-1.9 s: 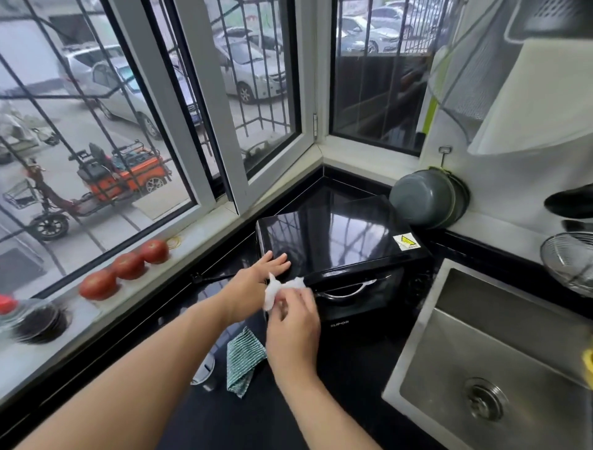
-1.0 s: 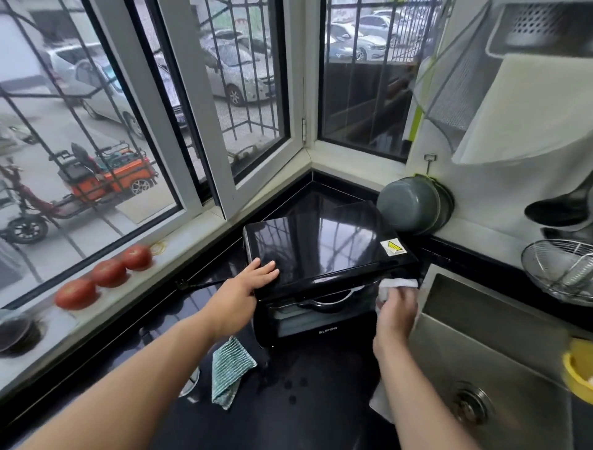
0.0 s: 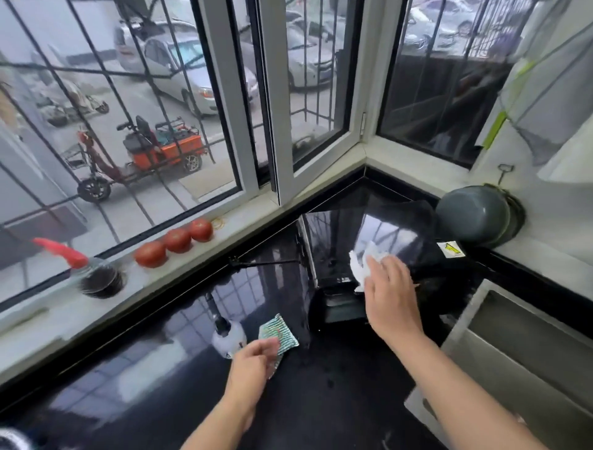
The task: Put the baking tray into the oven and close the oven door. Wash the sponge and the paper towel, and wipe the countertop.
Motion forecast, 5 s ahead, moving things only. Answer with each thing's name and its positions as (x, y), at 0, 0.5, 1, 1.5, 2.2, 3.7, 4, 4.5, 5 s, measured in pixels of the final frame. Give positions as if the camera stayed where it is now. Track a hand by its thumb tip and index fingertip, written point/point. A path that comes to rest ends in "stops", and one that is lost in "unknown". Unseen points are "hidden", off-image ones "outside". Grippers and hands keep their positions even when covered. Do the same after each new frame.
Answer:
white paper towel: (365, 264) (303, 323) (447, 253) (444, 293) (360, 322) outside outside outside outside
green striped sponge cloth: (278, 337) (278, 337) (278, 337) (278, 337) (278, 337) (586, 410) (579, 395) (569, 405) (570, 412)
left hand: (266, 366)/(281, 346) (266, 350)/(281, 324) (334, 302)/(334, 260) (315, 270)/(332, 240) (286, 309)/(298, 278) (567, 393)/(588, 405) (559, 372)/(587, 389) (561, 420)/(563, 400) (569, 423)/(554, 394)
right hand: (372, 279)/(372, 262) (325, 323)/(313, 310) (464, 271)/(450, 250) (440, 292)/(435, 284) (356, 330)/(352, 314) outside outside outside outside

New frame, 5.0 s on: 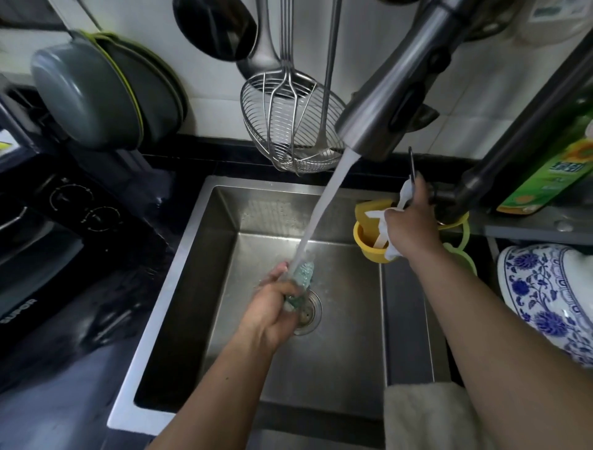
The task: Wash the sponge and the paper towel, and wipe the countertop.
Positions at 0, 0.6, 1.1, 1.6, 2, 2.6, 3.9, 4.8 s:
white paper towel: (386, 230) (384, 230) (383, 230) (385, 232) (384, 231) (385, 229) (387, 231) (393, 300)
green striped sponge cloth: (299, 282) (299, 283) (287, 281) (287, 282) (285, 284) (296, 280) (295, 293) (298, 272)
left hand: (304, 294)/(299, 265) (303, 260)/(304, 263) (277, 262)/(291, 266) (264, 251)/(304, 276) (290, 295)/(290, 266) (281, 257)/(296, 263) (296, 299)/(301, 270) (283, 273)/(268, 304)
right hand: (396, 217)/(423, 173) (393, 216)/(424, 173) (394, 215)/(424, 172) (393, 215)/(425, 172) (393, 215)/(423, 172) (393, 218)/(423, 172) (396, 218)/(422, 173) (402, 296)/(390, 291)

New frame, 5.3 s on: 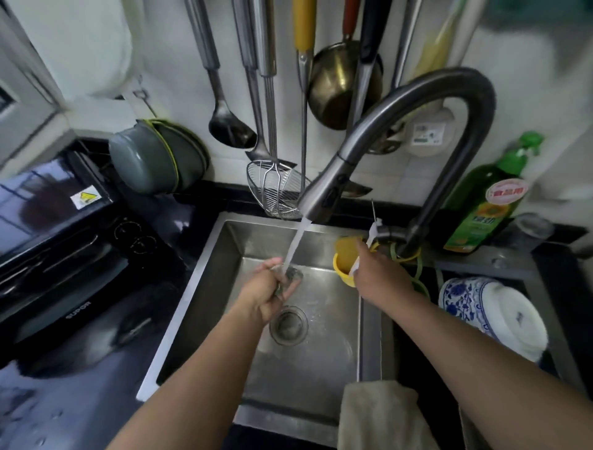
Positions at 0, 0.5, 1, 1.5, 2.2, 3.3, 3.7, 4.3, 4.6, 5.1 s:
white paper towel: (357, 266) (361, 292) (365, 319) (392, 334) (472, 352) (60, 440) (84, 424) (344, 282) (352, 250) (269, 288)
green striped sponge cloth: (283, 278) (272, 307) (281, 310) (289, 312) hidden hidden hidden hidden hidden (402, 302)
small spray bottle with black nozzle: hidden hidden hidden hidden hidden outside outside (218, 333) (232, 337) (186, 348)
thin metal faucet lever: (374, 212) (388, 203) (384, 209) (384, 209) (384, 209) (384, 209) (384, 209) (384, 209) (375, 211) (371, 212)
left hand: (284, 288)/(287, 263) (284, 290)/(282, 288) (270, 291)/(270, 315) (298, 317)/(288, 324) (404, 299)/(402, 290) outside outside (228, 312)/(214, 312) (235, 324)/(225, 323) (198, 334)/(185, 335)
right hand: (359, 266)/(358, 236) (383, 231)/(387, 200) (368, 319)/(364, 299) (399, 333)/(386, 324) (481, 352)/(466, 333) (73, 441)/(61, 424) (85, 424)/(83, 405) (348, 271)/(367, 248) (357, 240)/(375, 219) (284, 273)/(270, 275)

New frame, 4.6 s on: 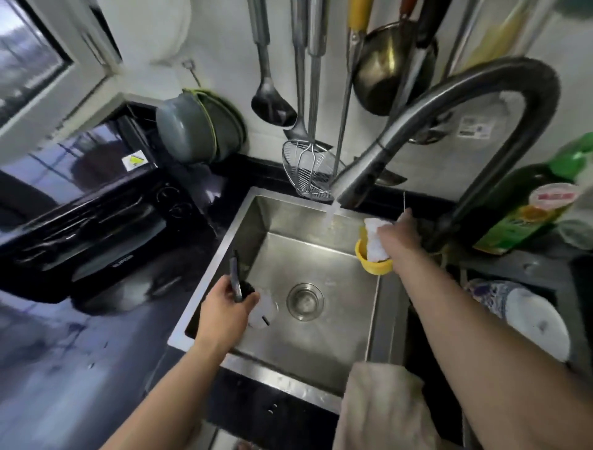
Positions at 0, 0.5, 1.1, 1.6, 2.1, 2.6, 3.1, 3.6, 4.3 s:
white paper towel: (376, 238) (291, 264) (288, 269) (291, 264) (308, 275) (326, 285) (274, 273) (304, 289) (342, 309)
small spray bottle with black nozzle: (255, 303) (216, 307) (226, 302) (249, 303) (255, 309) (241, 324) (218, 328) (213, 324) (248, 318)
left hand: (257, 293)/(248, 290) (224, 296)/(213, 296) (233, 290)/(224, 287) (250, 291)/(245, 285) (257, 297)/(251, 291) (243, 310)/(237, 305) (219, 312)/(213, 308) (213, 312)/(207, 309) (255, 306)/(253, 299)
right hand: (382, 230)/(404, 210) (307, 253)/(293, 252) (280, 252)/(280, 251) (288, 254)/(287, 259) (390, 231)/(408, 193) (312, 279)/(317, 274) (254, 219)/(251, 232) (282, 206)/(280, 229) (341, 310)/(348, 301)

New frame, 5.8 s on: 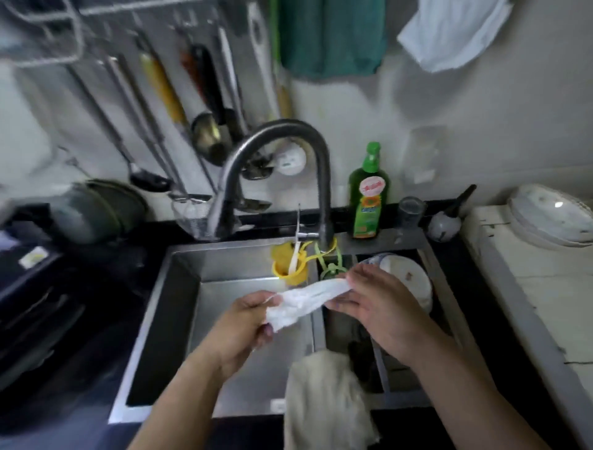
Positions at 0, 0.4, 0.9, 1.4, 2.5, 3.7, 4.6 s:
white paper towel: (304, 302) (245, 334) (237, 310) (220, 291) (205, 407) (248, 366) (387, 341)
left hand: (289, 309)/(292, 306) (192, 365)/(184, 317) (169, 310)/(165, 322) (181, 347)/(185, 348) (151, 404)/(181, 400) (220, 364)/(247, 362) (375, 352)/(400, 349)
right hand: (340, 277)/(344, 285) (198, 300)/(201, 314) (227, 268)/(235, 282) (233, 342)/(224, 341) (235, 387)/(220, 397) (223, 398)/(217, 371) (427, 335)/(421, 320)

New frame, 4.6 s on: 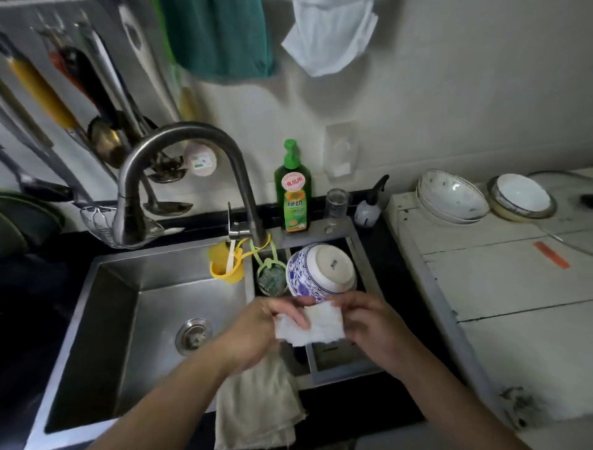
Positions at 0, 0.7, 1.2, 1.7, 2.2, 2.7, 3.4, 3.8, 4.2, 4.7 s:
white paper towel: (312, 324) (385, 245) (385, 245) hidden hidden hidden hidden hidden hidden hidden
beige folded dishcloth: (258, 401) (258, 401) (259, 386) (206, 416) outside (63, 375) (2, 361) (59, 290) outside outside
left hand: (292, 335)/(306, 329) (307, 291)/(314, 287) outside/(173, 434) outside outside outside outside outside outside outside
right hand: (336, 313)/(327, 300) (398, 258)/(396, 260) (234, 413)/(232, 374) outside/(171, 418) outside (15, 411)/(23, 382) outside (7, 309)/(26, 284) outside outside

